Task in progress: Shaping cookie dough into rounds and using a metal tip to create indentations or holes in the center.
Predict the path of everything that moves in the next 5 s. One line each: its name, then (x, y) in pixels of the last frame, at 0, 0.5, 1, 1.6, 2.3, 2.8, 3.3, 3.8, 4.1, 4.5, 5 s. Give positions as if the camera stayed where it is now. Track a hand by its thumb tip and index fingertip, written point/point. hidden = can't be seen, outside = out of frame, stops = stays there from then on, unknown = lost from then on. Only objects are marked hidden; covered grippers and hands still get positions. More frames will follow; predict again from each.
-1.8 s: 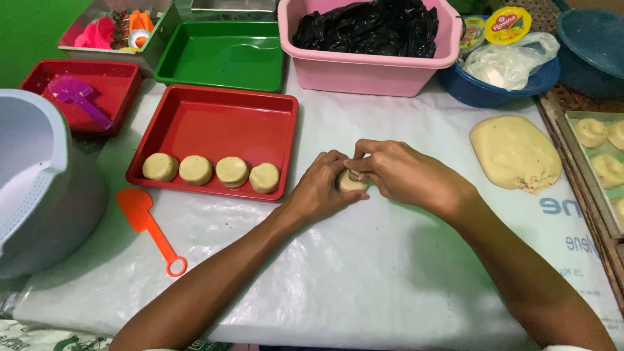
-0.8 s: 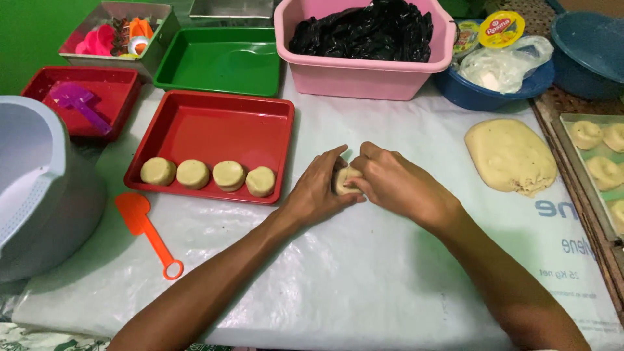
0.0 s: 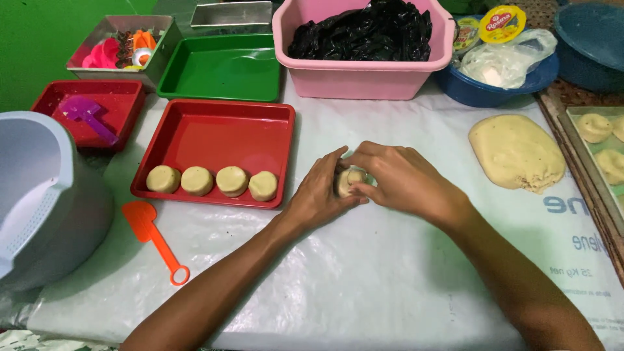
metal piping tip: (356, 178) (355, 178) (357, 178) (366, 169) (377, 169) (383, 168) (389, 175) (377, 174) (381, 172) (381, 171) hidden
left hand: (366, 201)/(344, 147) (365, 204)/(346, 147) (367, 204)/(345, 148) (368, 205)/(348, 152) (363, 204)/(361, 184) (359, 190)/(353, 176) (371, 202)/(353, 158) (346, 183)/(340, 170) (352, 186)/(337, 170) (352, 200)/(340, 166) (343, 177)/(327, 149)
right hand: (354, 188)/(353, 168) (357, 188)/(349, 170) (360, 189)/(362, 169) (371, 175)/(361, 149) (380, 172)/(373, 145) (384, 169)/(380, 148) (391, 184)/(382, 165) (385, 184)/(375, 166) (388, 173)/(379, 155) (376, 170)/(376, 150) (358, 180)/(347, 168)

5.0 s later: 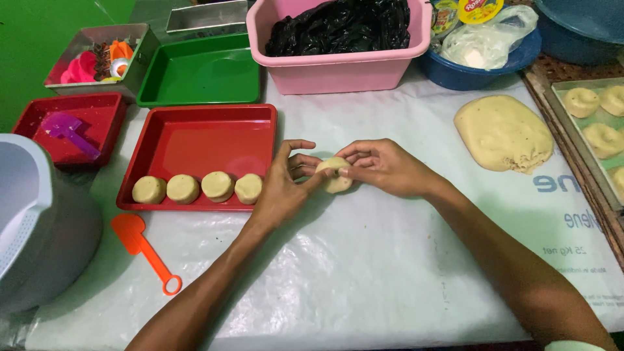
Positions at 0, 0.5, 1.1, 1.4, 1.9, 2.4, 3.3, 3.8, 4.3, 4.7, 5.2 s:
pale dough round: (334, 175) (370, 145) outside outside outside outside hidden hidden hidden hidden hidden
pale dough round: (249, 188) (249, 188) (249, 188) (249, 188) (249, 188) (249, 188) (249, 188) (249, 188) (238, 208) (238, 197) (247, 199)
left hand: (329, 174)/(312, 146) (364, 168)/(348, 126) (598, 305)/(607, 265) outside outside outside (414, 275)/(426, 251) (308, 192)/(313, 175) (305, 193)/(299, 161) (304, 200)/(309, 178) (312, 199)/(316, 183)
right hand: (344, 175)/(333, 164) (379, 135)/(371, 129) outside outside outside outside (487, 178)/(478, 165) (271, 166)/(270, 160) (213, 197)/(223, 184) (234, 209)/(227, 190) (248, 209)/(246, 194)

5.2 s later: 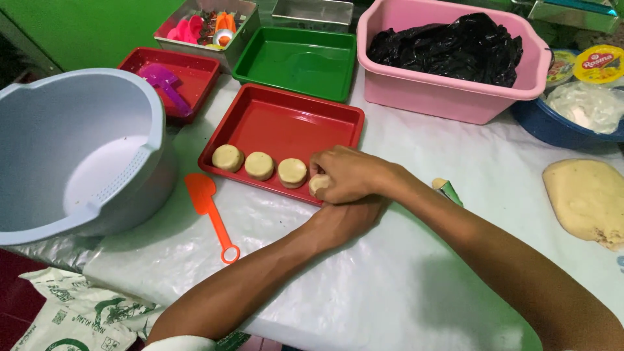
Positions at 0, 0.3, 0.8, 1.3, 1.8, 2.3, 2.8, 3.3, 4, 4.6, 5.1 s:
pale dough round: (320, 184) (324, 175) (430, 178) (429, 186) (426, 190) (426, 200) (429, 205) (430, 208) (432, 219) (414, 190) (418, 197)
left hand: (379, 203)/(386, 189) (382, 206)/(385, 200) (404, 185)/(403, 166) (430, 180)/(430, 175) (434, 194)/(423, 167) (428, 184)/(417, 162) (444, 219)/(425, 169) (439, 208)/(422, 169) (445, 234)/(425, 174) (421, 207)/(425, 172) (428, 219)/(419, 181)
right hand: (324, 194)/(321, 179) (323, 177)/(314, 163) (440, 175)/(434, 155) (429, 209)/(441, 159) (426, 210)/(439, 168) (418, 221)/(432, 181) (421, 218)/(434, 191) (417, 223)/(424, 189) (416, 235)/(415, 195) (460, 211)/(460, 170) (447, 199)/(451, 178)

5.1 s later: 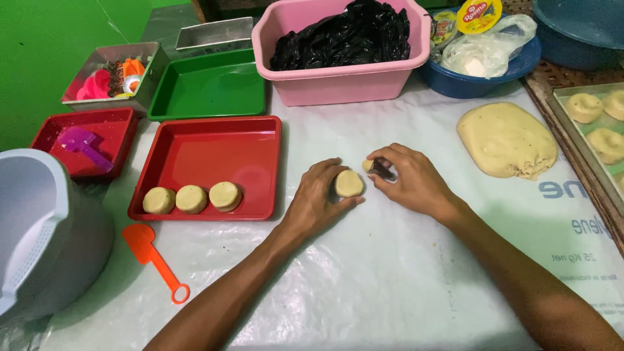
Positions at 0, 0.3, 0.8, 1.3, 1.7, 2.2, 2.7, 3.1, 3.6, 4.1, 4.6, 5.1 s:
metal piping tip: (378, 170) (367, 161) (347, 170) (344, 175) (344, 177) stops
right hand: (372, 179)/(370, 159) (369, 170)/(363, 144) (354, 179)/(344, 155) (348, 182)/(340, 163) (349, 184)/(340, 166) (348, 188)/(338, 172) (348, 190)/(339, 175) (347, 188)/(341, 175) (349, 191)/(332, 172) (345, 189)/(334, 173) (340, 193)/(344, 172) (341, 189)/(335, 169)

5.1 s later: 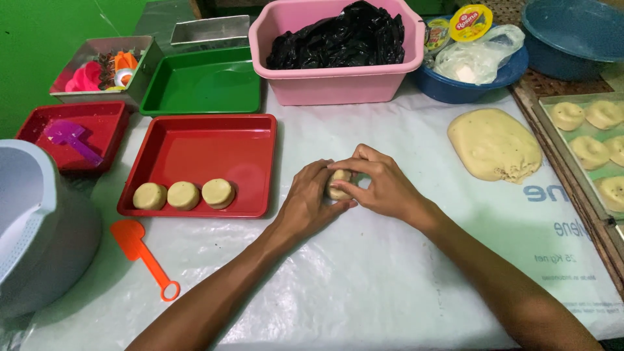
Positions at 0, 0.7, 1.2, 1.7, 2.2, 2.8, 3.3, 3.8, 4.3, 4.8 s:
metal piping tip: (341, 177) (341, 179) (351, 168) (373, 166) (370, 175) (372, 177) hidden hidden hidden hidden
left hand: (353, 207)/(338, 170) (352, 208)/(336, 169) (358, 209)/(330, 147) (354, 208)/(354, 162) (348, 207)/(350, 172) (328, 183)/(326, 177) (335, 191)/(330, 169) (355, 215)/(325, 172) (363, 219)/(330, 165) (353, 200)/(326, 157)
right hand: (336, 187)/(331, 167) (339, 190)/(342, 172) (349, 167)/(353, 154) (376, 154)/(374, 155) (369, 164)/(368, 164) (359, 182)/(353, 170) (354, 192)/(337, 170) (353, 197)/(333, 162) (354, 198)/(337, 165) (351, 197)/(344, 156)

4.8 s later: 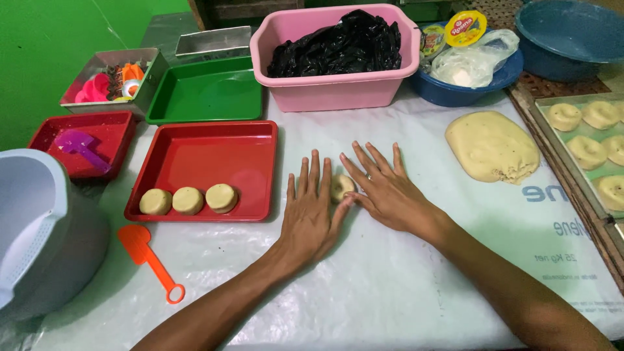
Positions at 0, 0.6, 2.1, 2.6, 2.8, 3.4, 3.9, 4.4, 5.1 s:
pale dough round: (342, 188) (341, 190) (352, 174) (556, 157) outside outside outside outside hidden
left hand: (352, 200)/(325, 158) (339, 195)/(319, 161) (343, 183)/(325, 151) (479, 181)/(474, 143) (584, 274)/(598, 246) outside outside (502, 328)/(505, 311) (299, 232)/(295, 210)
right hand: (351, 197)/(343, 157) (348, 185)/(347, 149) (362, 171)/(351, 164) (558, 147)/(535, 136) outside outside outside outside (277, 200)/(274, 194)

